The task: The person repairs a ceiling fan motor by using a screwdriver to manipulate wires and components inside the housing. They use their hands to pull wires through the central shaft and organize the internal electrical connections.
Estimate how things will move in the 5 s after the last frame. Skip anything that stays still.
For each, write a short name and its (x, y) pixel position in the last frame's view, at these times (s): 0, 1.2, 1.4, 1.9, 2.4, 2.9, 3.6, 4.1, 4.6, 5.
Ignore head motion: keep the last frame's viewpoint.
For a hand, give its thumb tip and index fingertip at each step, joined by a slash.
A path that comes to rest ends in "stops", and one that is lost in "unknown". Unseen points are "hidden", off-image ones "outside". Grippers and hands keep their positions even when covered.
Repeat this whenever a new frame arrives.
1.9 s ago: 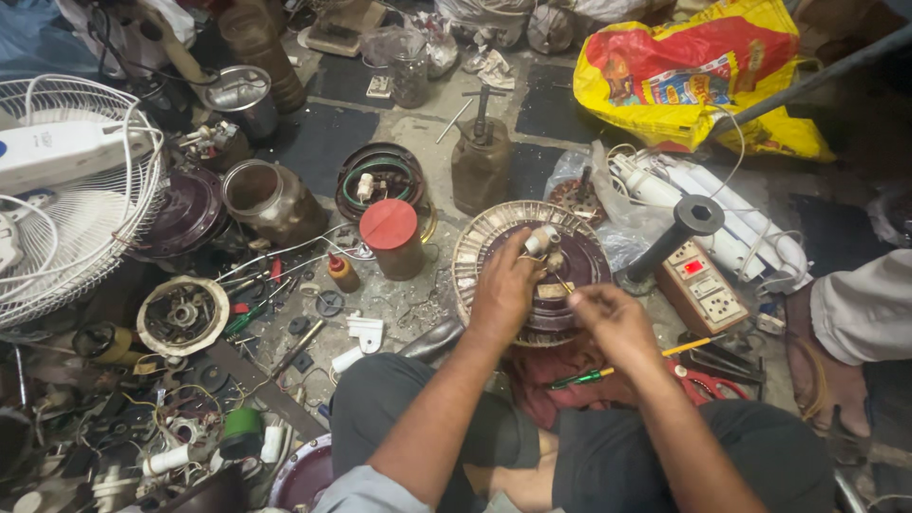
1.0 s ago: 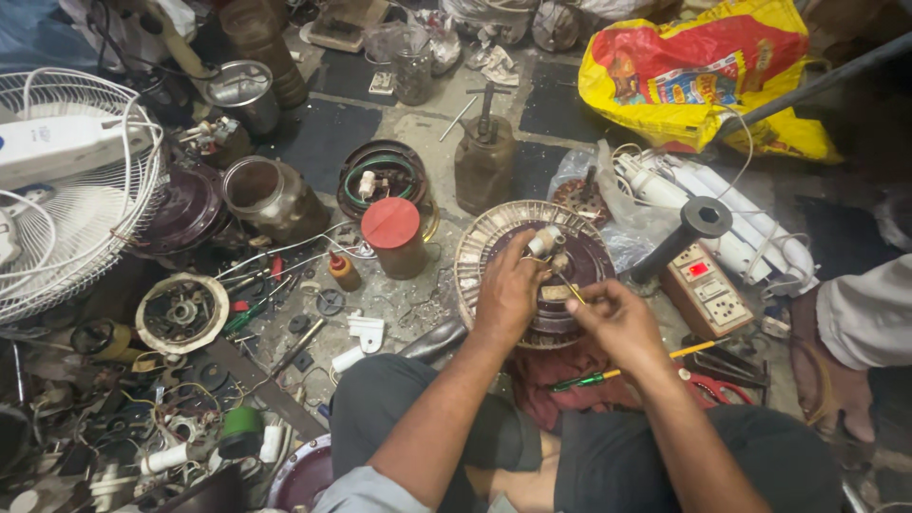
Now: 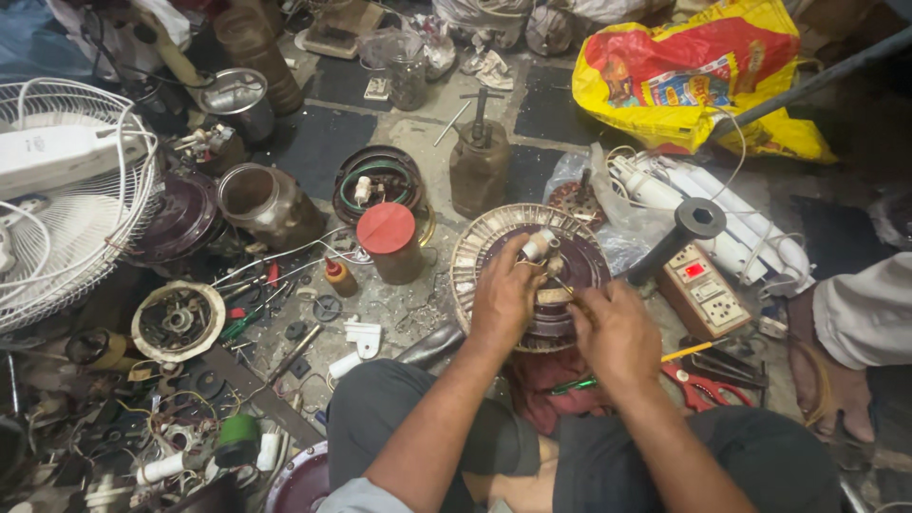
small yellow screwdriver: (573, 294) (572, 285) (570, 265) (553, 255) (536, 274) (526, 267) (526, 260) (531, 268) (557, 290) (599, 294)
left hand: (539, 281)/(536, 270) (523, 279)/(512, 271) (521, 279)/(512, 275) (515, 284)/(509, 276) (525, 281)/(522, 278) (527, 275)/(522, 271) (528, 274)/(524, 271) (522, 271)/(520, 276) (524, 298)/(513, 291) (546, 293)/(555, 273)
right hand: (572, 309)/(582, 297) (558, 293)/(564, 279) (551, 266)/(556, 251) (547, 269)/(548, 243) (539, 288)/(526, 262) (529, 275)/(523, 260) (541, 273)/(534, 261) (546, 279)/(539, 264) (559, 294)/(559, 281) (573, 286)/(576, 289)

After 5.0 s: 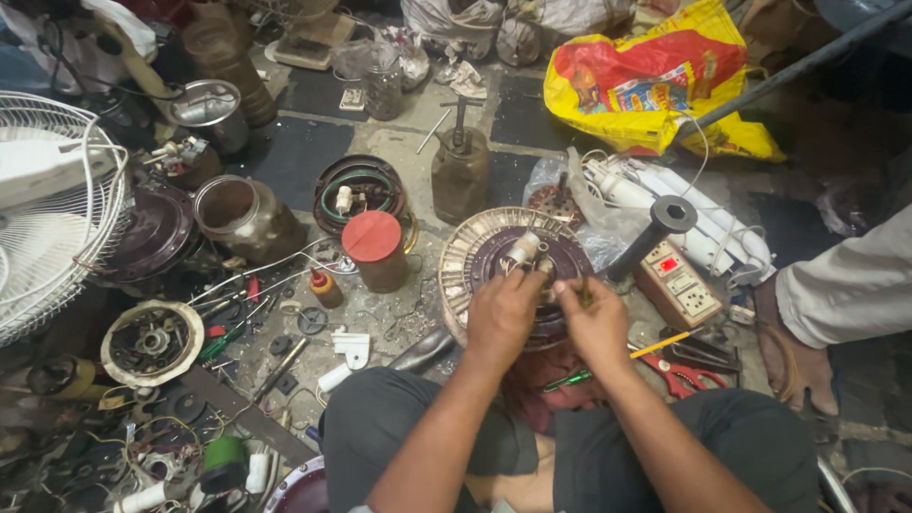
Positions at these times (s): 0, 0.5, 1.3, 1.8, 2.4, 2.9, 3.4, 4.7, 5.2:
small yellow screwdriver: (584, 292) (584, 286) (583, 288) (587, 282) (590, 278) (586, 279) (585, 277) (582, 309) (582, 311)
left hand: (535, 292)/(543, 272) (530, 287)/(542, 270) (536, 290)/(543, 275) (537, 279)/(538, 265) (531, 287)/(531, 268) (534, 280)/(535, 256) (537, 279)/(534, 257) stops
right hand: (559, 285)/(561, 289) (579, 280)/(564, 288) (554, 288)/(555, 284) (555, 278)/(555, 270) (556, 278)/(557, 274) (554, 277)/(555, 276) (552, 276)/(554, 275) (574, 315)/(576, 293) (569, 313)/(574, 292)

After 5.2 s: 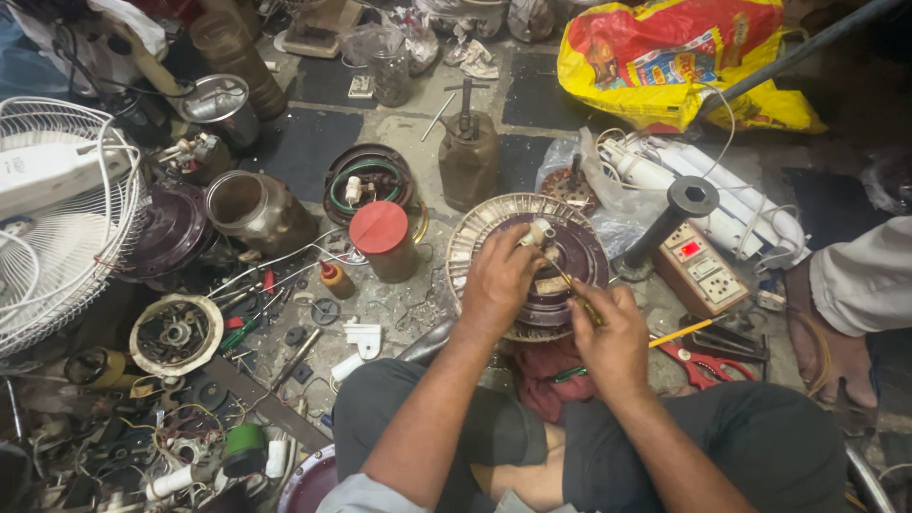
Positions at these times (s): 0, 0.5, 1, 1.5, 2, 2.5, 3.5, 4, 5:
small yellow screwdriver: (584, 301) (575, 285) (569, 276) (571, 275) (570, 274) (577, 284) (574, 290) (571, 265) (552, 286)
left hand: (541, 264)/(535, 254) (540, 263)/(536, 252) (539, 263)/(534, 252) (537, 262)/(535, 253) (537, 262)/(535, 254) (528, 262)/(520, 249) (525, 289)/(532, 283) (518, 286)/(536, 272) (523, 285)/(528, 270)
right hand: (571, 303)/(575, 281) (572, 290)/(582, 284) (573, 285)/(579, 286) (572, 283)/(578, 283) (574, 280)/(575, 284) (572, 297)/(579, 292) (550, 301)/(548, 280) (542, 273)/(560, 250) (545, 289)/(553, 279)

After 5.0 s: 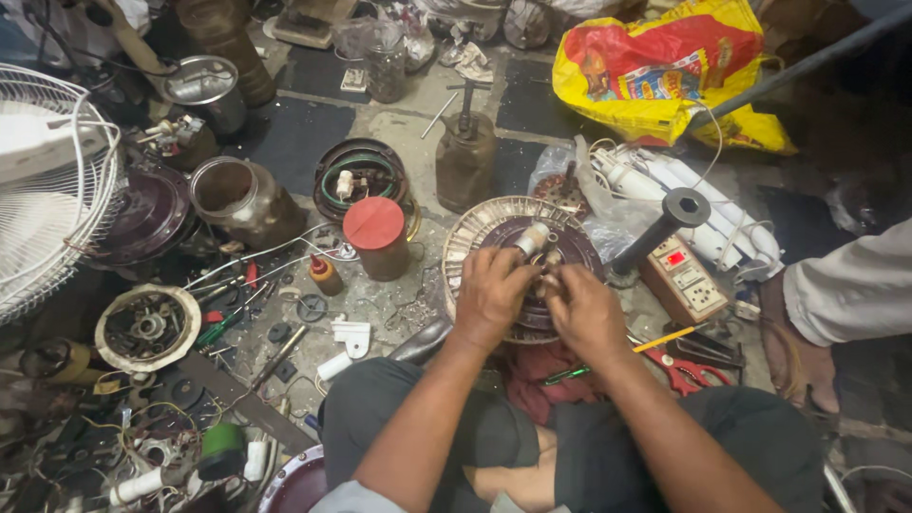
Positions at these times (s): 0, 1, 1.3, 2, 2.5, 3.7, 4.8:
small yellow screwdriver: (557, 284) (584, 273) (584, 270) (586, 268) (576, 290) (566, 283) (565, 289)
right hand: (550, 287)/(558, 277) (555, 270)/(562, 264) (556, 270)/(563, 266) (556, 269)/(565, 265) (574, 308)/(581, 280) (576, 297)/(571, 284) (572, 301)/(567, 294)

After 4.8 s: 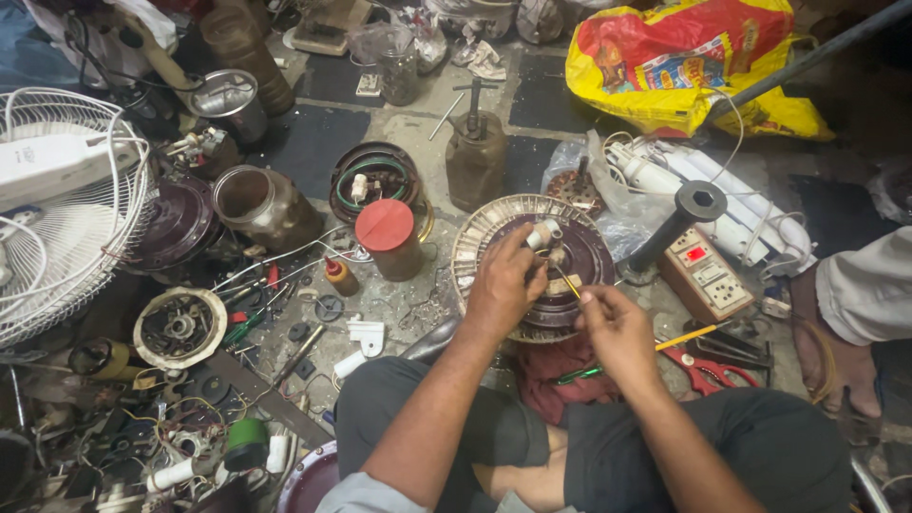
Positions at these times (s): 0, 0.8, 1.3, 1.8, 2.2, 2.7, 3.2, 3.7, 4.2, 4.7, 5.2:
small yellow screwdriver: (574, 288) (571, 285) (570, 288) (590, 305) (568, 279) (588, 268) (588, 267) (587, 268) (587, 267) (589, 263) (586, 286)
right hand: (581, 299)/(577, 293) (580, 296)/(577, 291) (577, 297)/(573, 293) (571, 302)/(578, 293) (552, 275)/(557, 269) (567, 261)/(568, 252) (564, 262)/(568, 261) (563, 262)/(568, 263) (563, 262)/(568, 263) (565, 261)/(568, 262) (582, 302)/(589, 275)

